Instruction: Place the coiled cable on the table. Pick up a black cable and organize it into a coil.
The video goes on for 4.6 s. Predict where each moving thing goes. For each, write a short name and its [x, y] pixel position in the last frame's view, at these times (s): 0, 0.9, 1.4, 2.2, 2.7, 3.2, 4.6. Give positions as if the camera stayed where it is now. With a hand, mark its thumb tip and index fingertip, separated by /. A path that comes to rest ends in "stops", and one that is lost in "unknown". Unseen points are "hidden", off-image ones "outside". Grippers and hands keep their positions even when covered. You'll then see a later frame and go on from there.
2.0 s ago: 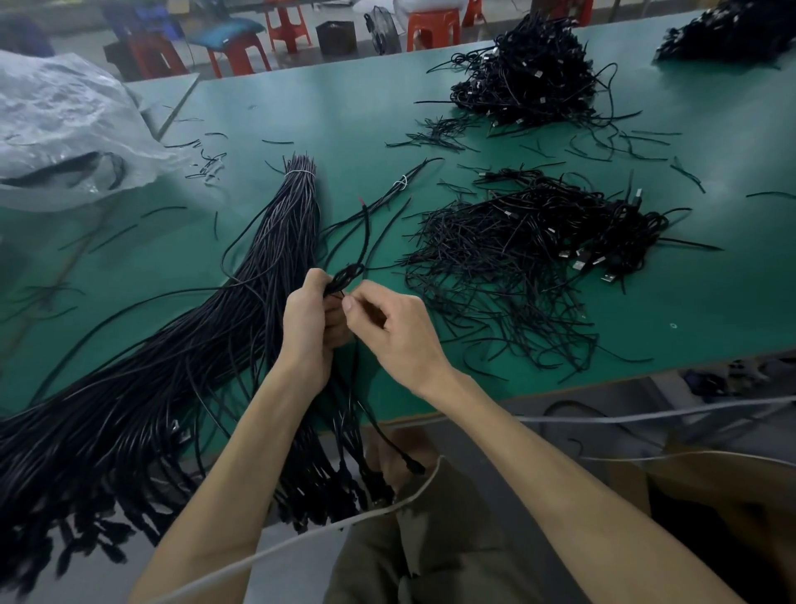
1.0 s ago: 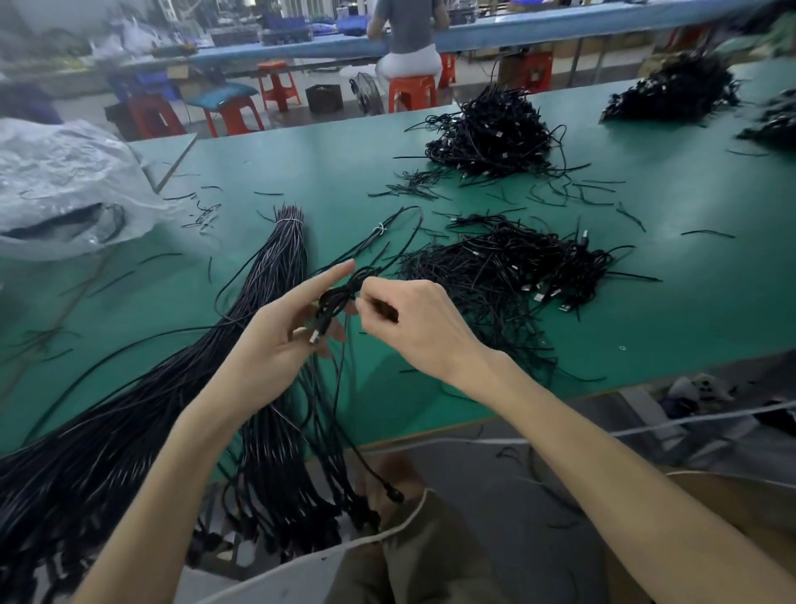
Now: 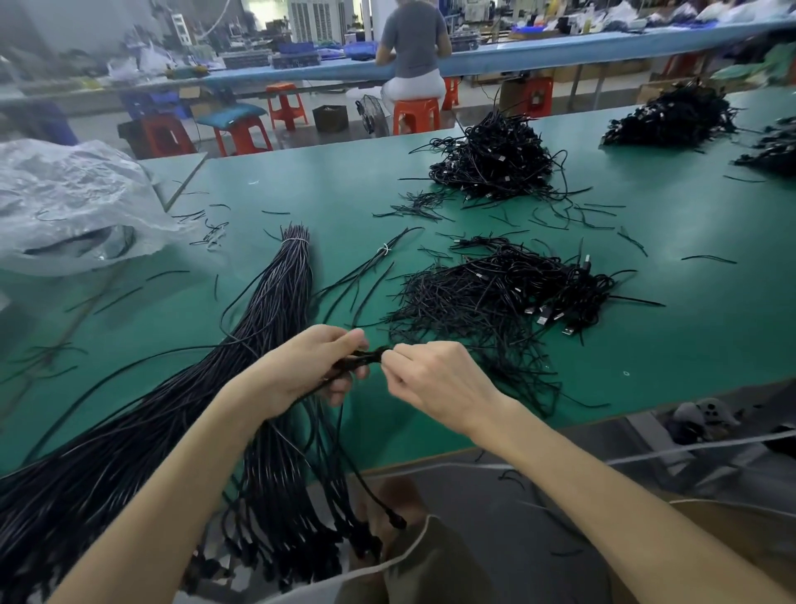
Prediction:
black USB cable: [361, 360] [365, 339] [351, 368] [353, 354] [487, 304] [563, 271] [589, 290]
left hand: [369, 334]/[376, 355] [372, 346]/[365, 366] [367, 365]/[349, 390] [362, 351]/[356, 388] [319, 348]/[307, 362] [362, 366]/[333, 372] [312, 328]/[333, 334]
right hand: [390, 361]/[401, 372] [378, 355]/[392, 370] [368, 376]/[383, 388] [373, 348]/[372, 364] [486, 287]/[486, 296] [551, 252]/[568, 254] [429, 295]/[444, 234]

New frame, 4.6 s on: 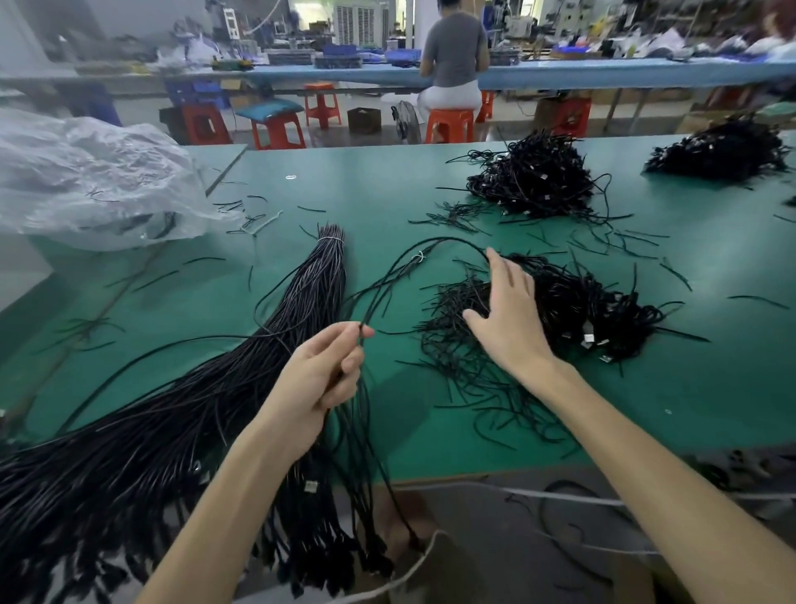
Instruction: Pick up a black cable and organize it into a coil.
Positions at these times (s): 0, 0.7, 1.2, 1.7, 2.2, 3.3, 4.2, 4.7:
black USB cable: [388, 276] [390, 334] [392, 377] [423, 365] [364, 345] [368, 339] [379, 356] [349, 332]
left hand: [357, 330]/[376, 338] [325, 326]/[355, 321] [344, 304]/[360, 333] [440, 385]/[442, 413] [351, 312]/[400, 307] [353, 295]/[390, 289] [394, 355]/[412, 364] [326, 296]/[361, 282]
right hand: [469, 308]/[491, 248] [461, 353]/[440, 352] [422, 392]/[423, 401] [422, 319]/[462, 370] [380, 347]/[403, 405] [389, 326]/[406, 380] [391, 282]/[425, 327] [386, 330]/[413, 381]

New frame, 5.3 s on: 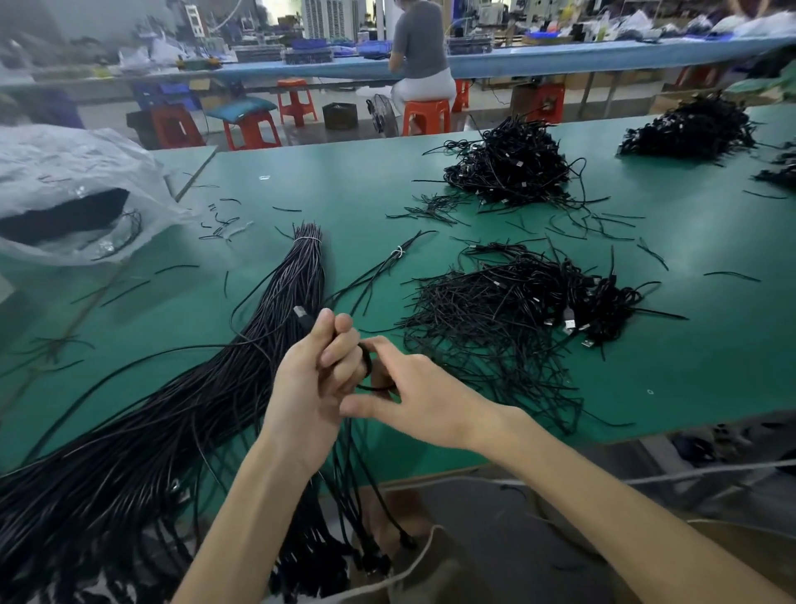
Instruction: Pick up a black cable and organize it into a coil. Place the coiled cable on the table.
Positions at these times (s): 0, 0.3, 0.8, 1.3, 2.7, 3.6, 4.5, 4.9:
black USB cable: [354, 357] [365, 366] [354, 371] [365, 357] [369, 323] [365, 322] [375, 325] [381, 330]
black twist tie: hidden hidden hidden hidden hidden [483, 299] [396, 331] [380, 334]
left hand: [332, 308]/[349, 331] [359, 329]/[395, 341] [352, 361]/[381, 366] [355, 362]/[370, 368] [358, 328]/[355, 359] [360, 328]/[360, 359] [366, 329]/[367, 360] [372, 324]/[386, 364]
right hand: [338, 400]/[352, 355] [357, 388]/[347, 340] [336, 404]/[354, 380] [364, 390]/[378, 378] [436, 316]/[437, 271] [481, 293]/[483, 300] [395, 336]/[412, 330] [381, 339]/[397, 336]

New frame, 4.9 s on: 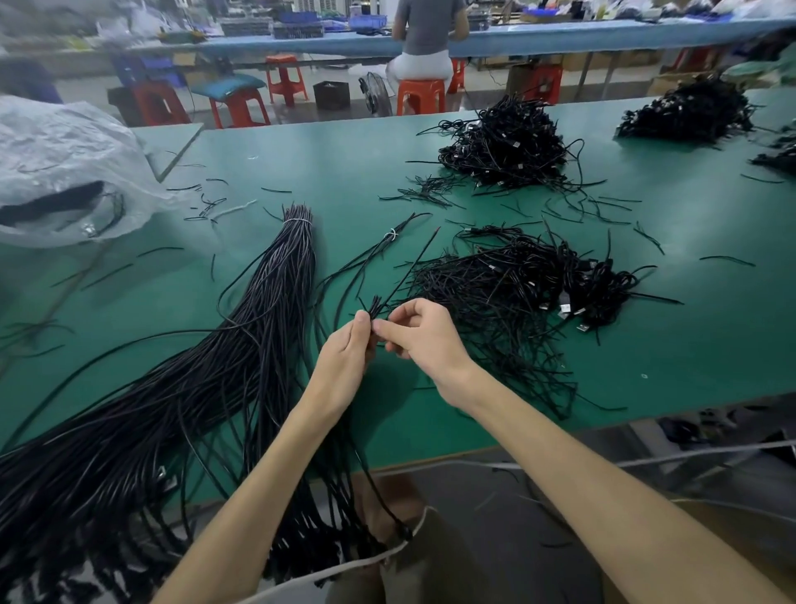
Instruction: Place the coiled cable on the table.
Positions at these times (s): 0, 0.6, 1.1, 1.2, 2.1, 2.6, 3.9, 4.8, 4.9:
black USB cable: [373, 314] [373, 318] [370, 325] [370, 324] [361, 328] [357, 323] [373, 279] [367, 317] [367, 314]
black twist tie: [372, 319] [367, 327] [364, 336] [363, 336] [357, 336] [355, 331] hidden hidden hidden
left hand: [364, 308]/[378, 349] [358, 315]/[360, 355] [353, 322]/[356, 359] [355, 320]/[375, 353] [351, 325]/[340, 352] [347, 316]/[341, 350] [370, 281]/[366, 307] [376, 311]/[386, 321] [367, 306]/[374, 320]
right hand: [373, 323]/[389, 320] [369, 330]/[393, 320] [367, 348]/[355, 309] [366, 347]/[358, 324] [363, 339]/[373, 346] [362, 333]/[376, 345] [383, 305]/[395, 319] [385, 324]/[396, 329] [384, 319]/[397, 326]

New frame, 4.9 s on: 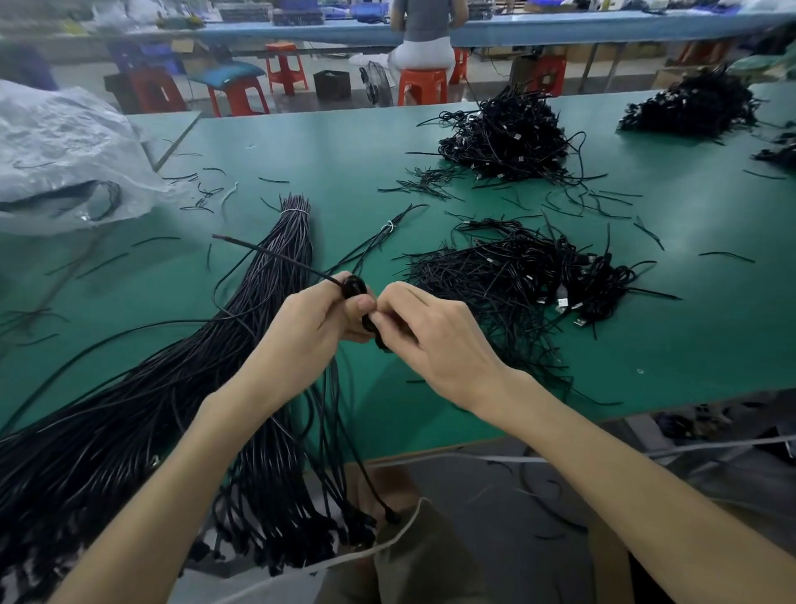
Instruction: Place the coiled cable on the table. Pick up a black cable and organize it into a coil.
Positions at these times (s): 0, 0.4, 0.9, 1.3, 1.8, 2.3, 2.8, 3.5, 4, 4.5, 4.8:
black USB cable: [362, 305] [362, 311] [345, 365] [359, 331] [400, 333] [563, 276] [569, 279] hidden hidden hidden hidden
black USB cable: hidden hidden hidden hidden hidden hidden [342, 356] [370, 346] [355, 309] [327, 371] [333, 386]
left hand: [362, 297]/[370, 312] [372, 289]/[360, 320] [369, 339]/[359, 378] [358, 307]/[366, 313] [373, 315]/[380, 329] [342, 331]/[317, 325] [338, 328]/[319, 336] [362, 334]/[377, 324] [258, 290]/[325, 296] [270, 284]/[288, 298] [264, 285]/[275, 286]
right hand: [379, 310]/[392, 317] [378, 309]/[390, 318] [371, 351]/[378, 362] [382, 323]/[386, 331] [409, 338]/[411, 330] [546, 253]/[573, 242] [504, 290]/[517, 244] [357, 292]/[337, 315] [416, 294]/[400, 309] [352, 358]/[350, 379] [360, 381]/[364, 400]

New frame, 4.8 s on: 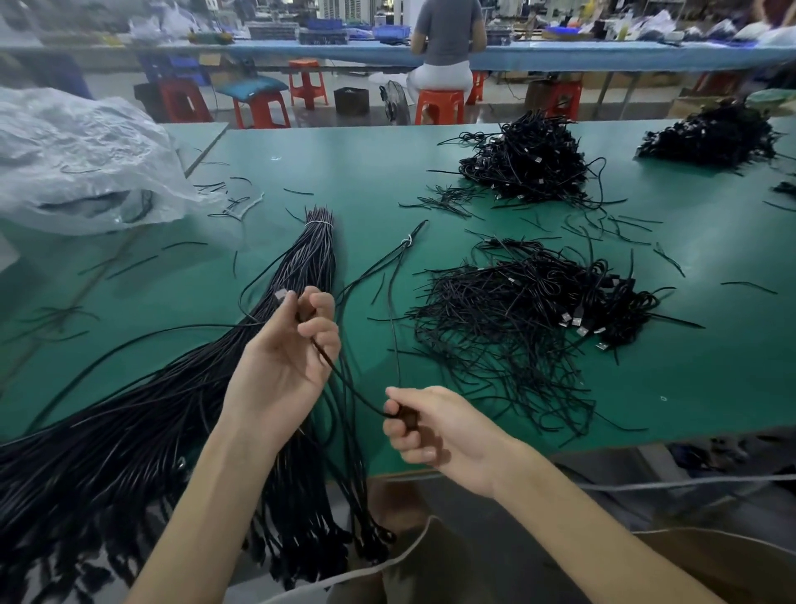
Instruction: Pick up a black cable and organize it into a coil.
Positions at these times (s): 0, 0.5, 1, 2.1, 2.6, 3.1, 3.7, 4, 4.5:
black USB cable: [361, 397] [389, 395] [405, 370] [392, 369] [362, 326] [352, 364] [346, 338] [346, 338] [357, 358]
left hand: [299, 295]/[311, 297] [366, 292]/[381, 349] [404, 385]/[406, 416] [403, 378]/[398, 423] [378, 324]/[408, 326] [319, 289]/[329, 330] [337, 312]/[368, 299] [330, 307]/[362, 309] [339, 312]/[351, 332]
right hand: [386, 394]/[390, 413] [389, 417]/[381, 369] [391, 339]/[434, 371] [367, 322]/[408, 375] [381, 300]/[393, 362] [387, 309]/[408, 361] [360, 303]/[380, 370] [357, 338]/[365, 388] [358, 377]/[365, 369]

